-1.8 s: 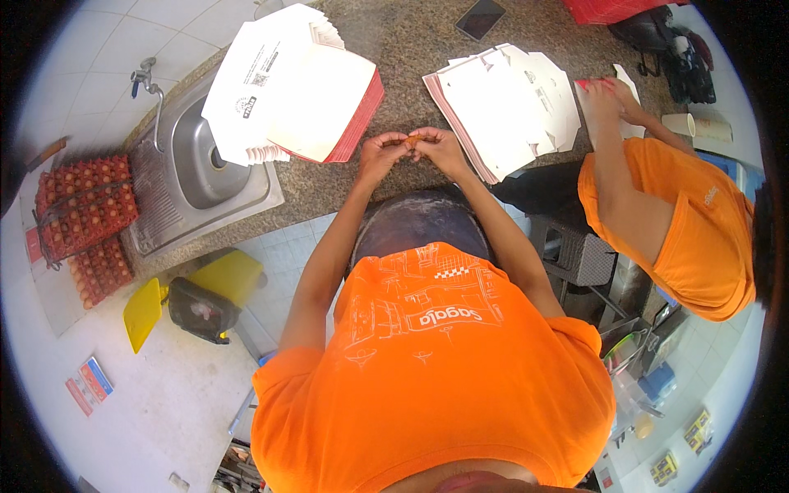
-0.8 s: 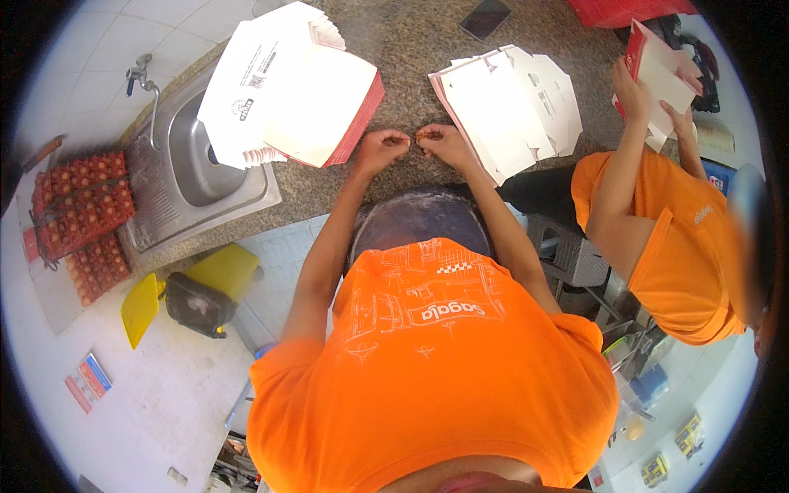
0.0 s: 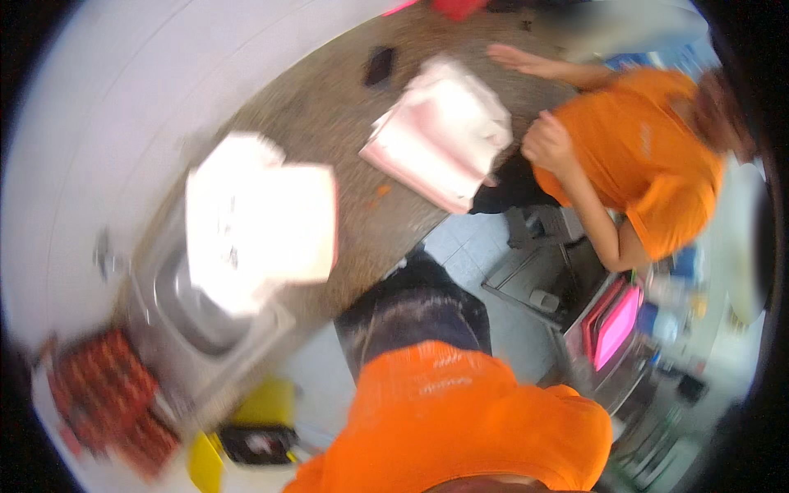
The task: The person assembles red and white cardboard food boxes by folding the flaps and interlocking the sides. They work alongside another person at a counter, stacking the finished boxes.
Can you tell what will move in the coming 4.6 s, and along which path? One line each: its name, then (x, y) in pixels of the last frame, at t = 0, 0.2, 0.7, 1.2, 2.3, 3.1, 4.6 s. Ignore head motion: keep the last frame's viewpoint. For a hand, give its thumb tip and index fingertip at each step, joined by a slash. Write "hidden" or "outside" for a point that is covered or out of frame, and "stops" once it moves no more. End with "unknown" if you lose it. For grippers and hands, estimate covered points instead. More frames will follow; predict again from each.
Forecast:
small orange snack piece: (374, 205) (374, 205) (374, 205) (374, 205) (374, 205) (382, 189) hidden
left hand: (335, 337)/(321, 330) (328, 313)/(316, 307) (330, 302)/(323, 301) (349, 310)/(346, 313) (375, 333)/(374, 323) (375, 342)/(374, 338) (376, 348)/(377, 345)
right hand: (501, 327)/(495, 324) (486, 348)/(479, 345) (474, 331)/(467, 329) (491, 302)/(483, 303) (415, 230)/(411, 223) (391, 193)/(388, 182) (504, 285)/(500, 287)

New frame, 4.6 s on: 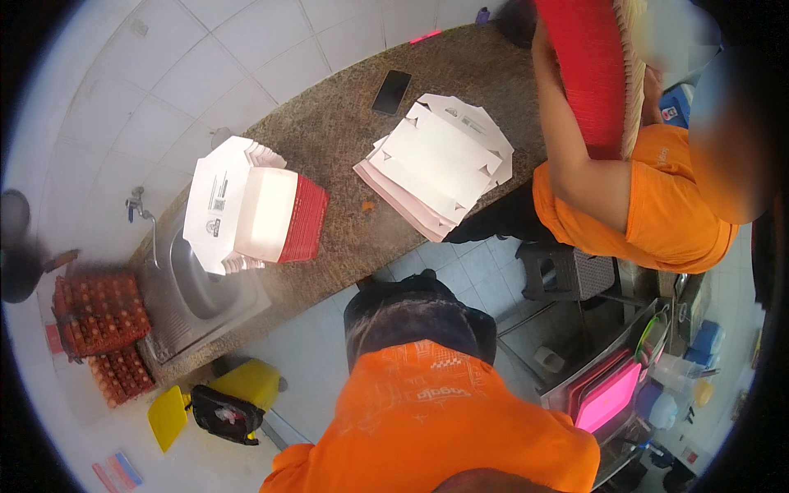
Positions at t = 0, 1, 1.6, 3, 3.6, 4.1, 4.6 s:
red and white cardboard food box: (440, 157) (439, 154) (448, 150) (389, 266) (442, 233) (431, 296) (355, 308)
left hand: (347, 359)/(350, 357) (354, 374)/(357, 370) (408, 258)/(402, 241) (355, 295)/(347, 282) (457, 287)/(431, 252) (410, 267)/(410, 252) (376, 318)/(393, 296)
right hand: (493, 334)/(489, 335) (427, 193)/(428, 178) (457, 169)/(452, 162) (490, 288)/(479, 288) (437, 338)/(434, 292) (487, 338)/(488, 296) (422, 356)/(421, 338)

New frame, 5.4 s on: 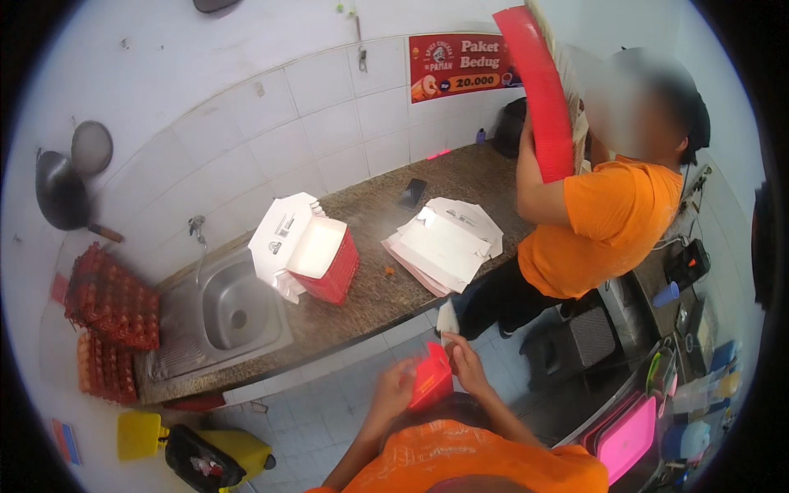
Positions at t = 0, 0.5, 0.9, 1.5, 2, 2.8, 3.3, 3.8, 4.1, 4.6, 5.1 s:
red and white cardboard food box: (430, 372) (426, 375) (419, 375) (433, 343) (454, 353) (466, 382) (455, 376) (401, 303) (414, 300) (460, 319) (421, 304)
left hand: (415, 372)/(417, 359) (404, 357)/(407, 349) (408, 347)/(404, 329) (416, 376)/(416, 354) (443, 377)/(439, 366) (447, 376)/(453, 382) (454, 370)/(458, 370) (417, 316)/(427, 319) (418, 312)/(434, 315) (390, 294)/(401, 277) (415, 337)/(408, 305)
right hand: (454, 346)/(441, 339) (427, 365)/(426, 352) (414, 392)/(416, 356) (476, 314)/(470, 311) (441, 336)/(439, 330) (460, 369)/(452, 360) (451, 339)/(448, 328) (430, 333)/(434, 313) (437, 338)/(441, 324) (480, 316)/(484, 292) (490, 302)/(488, 283)

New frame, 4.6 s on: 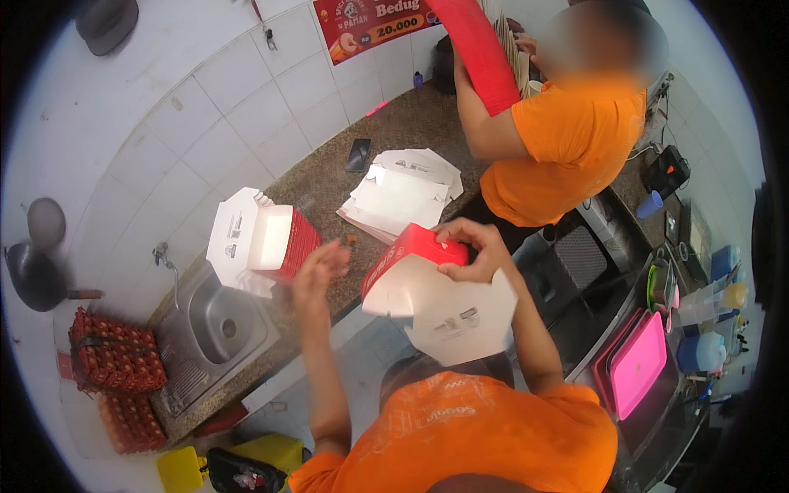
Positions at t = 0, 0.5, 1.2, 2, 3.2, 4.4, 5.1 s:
red and white cardboard food box: (422, 277) (382, 268) (407, 265) (262, 236) stops
left hand: (338, 271)/(349, 248) (385, 304)/(371, 273) (420, 280)/(384, 236) (284, 273)/(279, 274) (290, 277)/(258, 269) (271, 276)/(244, 272) (321, 284)/(322, 286)
right hand: (442, 270)/(440, 243) (453, 250)/(449, 230) (411, 253)/(409, 252) (286, 206)/(275, 189) (267, 273)/(268, 265) (290, 204)/(304, 205) (392, 229)/(393, 223)

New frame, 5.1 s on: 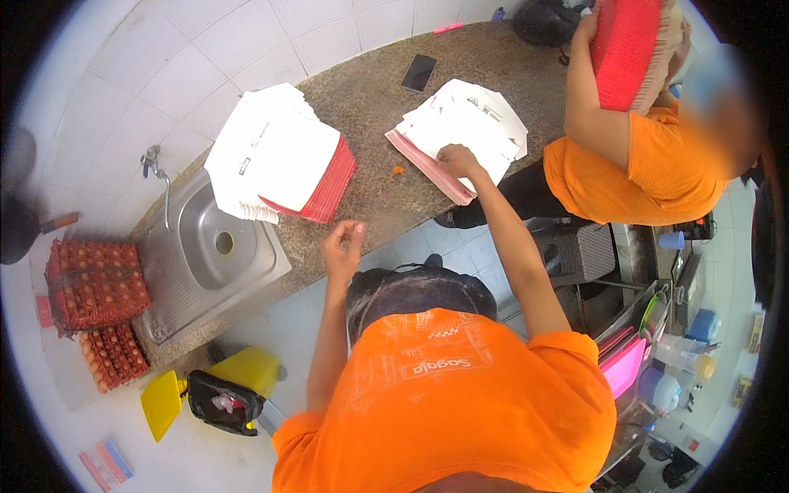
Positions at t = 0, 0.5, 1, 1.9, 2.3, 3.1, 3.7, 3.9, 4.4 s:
red and white cardboard food box: (464, 131) (469, 130) (465, 136) (467, 133) (472, 128) (477, 135) (480, 139) (478, 159) (470, 154)
left hand: (360, 225)/(360, 226) (360, 234)/(361, 235) (355, 237)/(357, 238) (344, 257)/(348, 256) (344, 250)/(350, 250) (438, 151)/(433, 148) (410, 133)/(390, 129) (428, 167)/(430, 164) (406, 171)/(382, 152)
right hand: (439, 167)/(440, 160) (445, 160)/(446, 157) (434, 171)/(434, 155) (403, 154)/(413, 143) (422, 131)/(424, 129) (443, 151)/(440, 145) (472, 181)/(483, 163) (430, 230)/(429, 207) (508, 201)/(509, 194)

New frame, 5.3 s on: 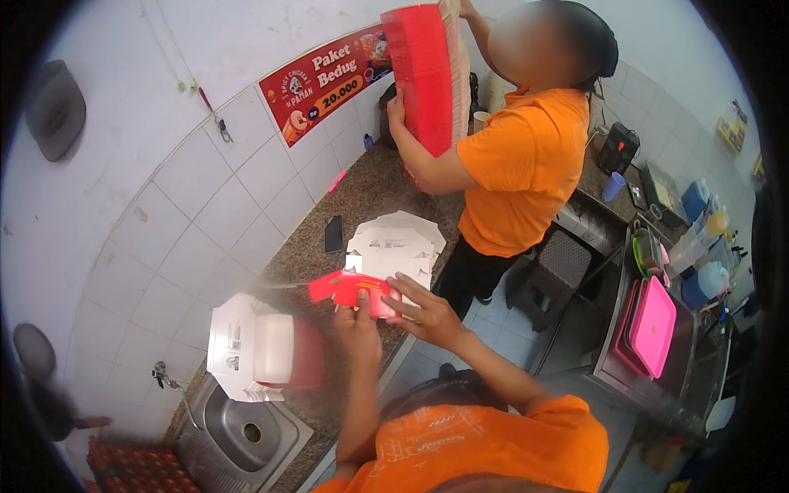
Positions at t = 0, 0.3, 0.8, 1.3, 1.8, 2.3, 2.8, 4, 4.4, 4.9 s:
red and white cardboard food box: (357, 293) (337, 293) (350, 297) (406, 381) (394, 382) (379, 345) (406, 371) (414, 379) (413, 389) (411, 372)
left hand: (361, 291)/(363, 283) (348, 295)/(362, 284) (388, 311)/(390, 300) (385, 365)/(378, 349) (374, 364)/(367, 348) (351, 382)/(350, 365) (399, 389)/(403, 387) (400, 388)/(405, 381) (409, 392)/(415, 393) (390, 374)/(402, 379)
right hand: (396, 316)/(385, 295) (398, 326)/(390, 301) (408, 313)/(399, 300) (406, 375)/(395, 361) (393, 387)/(385, 360) (416, 324)/(419, 310) (417, 332)/(414, 330) (395, 356)/(391, 354) (405, 378)/(396, 373) (404, 360)/(392, 344)

